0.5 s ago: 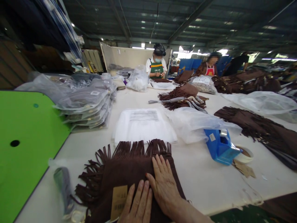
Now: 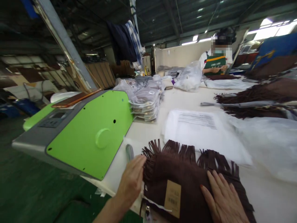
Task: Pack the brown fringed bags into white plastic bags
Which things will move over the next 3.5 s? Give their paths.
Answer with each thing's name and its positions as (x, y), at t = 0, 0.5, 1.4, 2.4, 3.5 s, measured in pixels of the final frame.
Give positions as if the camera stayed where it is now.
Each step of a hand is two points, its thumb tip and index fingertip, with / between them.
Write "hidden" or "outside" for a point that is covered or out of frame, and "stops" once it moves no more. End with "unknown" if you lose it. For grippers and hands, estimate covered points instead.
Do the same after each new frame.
brown fringed bag: (190, 183) (187, 188) (184, 187) (183, 187) (190, 190)
plastic-wrapped strap: (130, 154) (130, 154) (130, 154) (130, 154) (108, 188)
left hand: (141, 172)/(148, 161) (193, 207)/(204, 199) (192, 209)/(203, 197) (195, 210)/(203, 196) (134, 195)/(134, 202)
right hand: (210, 200)/(199, 186) (203, 190)/(203, 173) (244, 209)/(233, 200) (226, 200)/(220, 195) (197, 195)/(194, 176)

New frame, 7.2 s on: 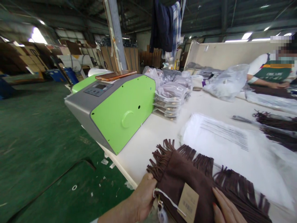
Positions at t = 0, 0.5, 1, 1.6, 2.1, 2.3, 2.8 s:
brown fringed bag: (200, 189) (197, 187) (206, 193) (216, 206) (207, 200) (211, 196) (218, 182)
left hand: (172, 175)/(176, 172) (157, 147)/(177, 154) (212, 198)/(195, 165) (209, 175)/(210, 164) (184, 150)/(183, 157) (192, 150)/(192, 158) (205, 152)/(207, 162)

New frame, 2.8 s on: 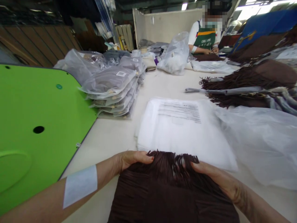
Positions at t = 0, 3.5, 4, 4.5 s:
brown fringed bag: (173, 198) outside stops
left hand: (154, 161)/(162, 168) outside outside outside

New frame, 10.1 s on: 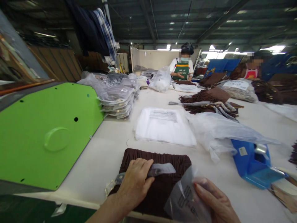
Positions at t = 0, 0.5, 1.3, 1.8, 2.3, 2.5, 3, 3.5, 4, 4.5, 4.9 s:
plastic-wrapped strap: (148, 172) (124, 155) (150, 177) (148, 176) (146, 175) stops
small clear plastic bag: (186, 199) (163, 165) (158, 174) (161, 166) (156, 162) stops
left hand: (149, 177)/(154, 162) (124, 162)/(123, 154) (152, 178)/(157, 168) (151, 175)/(160, 167) (142, 141)/(148, 135) (144, 142)/(148, 135) (145, 141)/(146, 140) (144, 140)/(146, 138) (146, 142)/(148, 134) (150, 140)/(151, 133) (151, 134)/(153, 135)
right hand: (195, 183)/(194, 183) (170, 159)/(170, 159) (170, 176)/(173, 174) unknown

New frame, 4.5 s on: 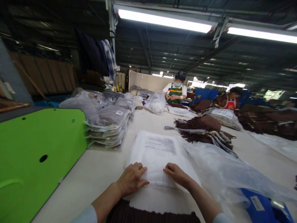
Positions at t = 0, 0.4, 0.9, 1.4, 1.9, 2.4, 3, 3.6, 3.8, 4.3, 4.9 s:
white plastic bag with printed text: (159, 157) (159, 157) (160, 157) (159, 158) (160, 159) (159, 159) (158, 163) (158, 165) (159, 168) (158, 173) (156, 172)
left hand: (146, 183)/(147, 172) (147, 174)/(149, 175) (146, 171)/(148, 175) (145, 173)/(146, 173) (148, 173)/(143, 176) (142, 174)/(140, 174) (118, 170)/(119, 174) (122, 173)/(118, 167) (123, 182)/(122, 172) (117, 191)/(119, 190) (116, 198)/(119, 198)
right hand: (162, 169)/(167, 174) (165, 170)/(168, 173) (164, 170)/(168, 174) (164, 179)/(164, 180) (162, 181)/(170, 183) (171, 179)/(169, 184) (197, 190)/(196, 188) (195, 191)/(197, 190) (191, 193)/(193, 201) (196, 207)/(193, 211) (198, 216)/(195, 220)

